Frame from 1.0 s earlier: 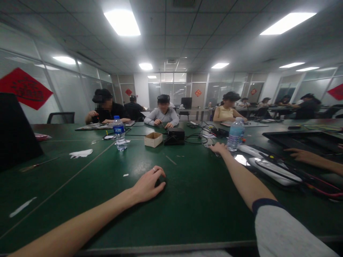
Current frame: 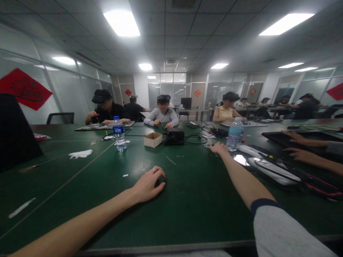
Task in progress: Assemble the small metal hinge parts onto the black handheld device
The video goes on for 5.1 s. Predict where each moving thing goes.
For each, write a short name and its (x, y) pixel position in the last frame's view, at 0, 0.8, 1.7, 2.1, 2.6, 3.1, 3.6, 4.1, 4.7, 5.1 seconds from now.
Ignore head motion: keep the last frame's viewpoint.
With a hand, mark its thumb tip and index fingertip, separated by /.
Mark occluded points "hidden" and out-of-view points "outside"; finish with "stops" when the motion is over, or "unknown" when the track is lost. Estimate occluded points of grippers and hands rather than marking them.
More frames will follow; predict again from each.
black and white handheld device: hidden hidden (215, 152) (214, 153) (216, 151) (209, 144) (209, 143) (213, 148) stops
right hand: (208, 146)/(219, 142) (209, 145)/(220, 142) (210, 148)/(215, 145) (209, 150)/(213, 146) (208, 150)/(212, 147) (209, 149)/(212, 146) stops

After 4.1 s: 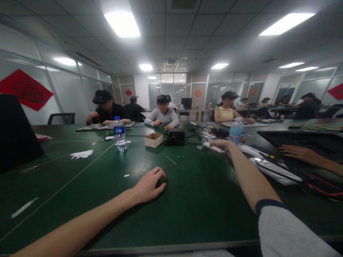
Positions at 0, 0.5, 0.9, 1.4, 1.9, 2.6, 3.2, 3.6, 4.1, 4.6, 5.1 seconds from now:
black and white handheld device: (214, 148) (215, 146) (215, 147) (216, 147) (216, 147) (214, 145) (179, 186) (174, 190) (169, 197) stops
bunch of small metal hinge parts: (200, 148) (200, 148) (200, 148) (200, 148) (200, 148) (200, 148) (200, 148) (200, 148) (200, 148) (195, 152) (191, 155)
left hand: (164, 185)/(166, 180) (164, 185)/(166, 180) (165, 185)/(166, 180) (165, 185)/(166, 180) (164, 184)/(166, 180) (164, 185)/(166, 180) (160, 179)/(163, 175) stops

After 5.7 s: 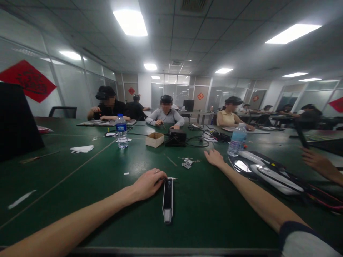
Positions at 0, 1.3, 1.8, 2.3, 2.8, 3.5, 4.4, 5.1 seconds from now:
right hand: (203, 151)/(206, 153) (190, 160)/(189, 160) (192, 157)/(192, 157) (195, 158)/(193, 158) (194, 160)/(193, 161) (180, 174)/(177, 173) (178, 180)/(177, 179) (177, 184)/(174, 179)

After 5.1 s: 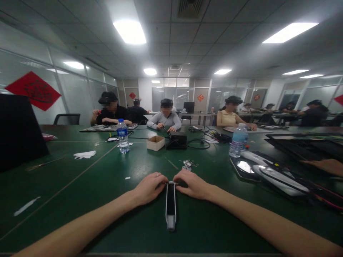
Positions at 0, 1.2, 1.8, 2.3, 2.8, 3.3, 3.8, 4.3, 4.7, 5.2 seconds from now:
right hand: (177, 188)/(174, 184) (193, 166)/(193, 168) (184, 176)/(184, 176) (180, 183)/(180, 183) (180, 185)/(179, 183) (178, 187)/(178, 184) (175, 185)/(175, 184) (195, 166)/(195, 164) (197, 166)/(196, 167) (198, 167)/(197, 166)

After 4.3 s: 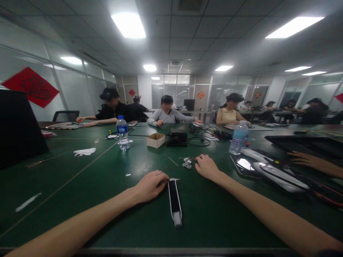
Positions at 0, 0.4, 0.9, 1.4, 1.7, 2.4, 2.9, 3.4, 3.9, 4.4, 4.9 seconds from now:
right hand: (195, 163)/(195, 161) (197, 163)/(196, 164) (198, 164)/(197, 163) (196, 163)/(192, 160) (186, 169)/(182, 167) (181, 179)/(178, 178) (181, 182)/(179, 178) (179, 183)/(179, 178) (180, 183)/(179, 178) (179, 182)/(179, 180) (178, 181)/(179, 180)

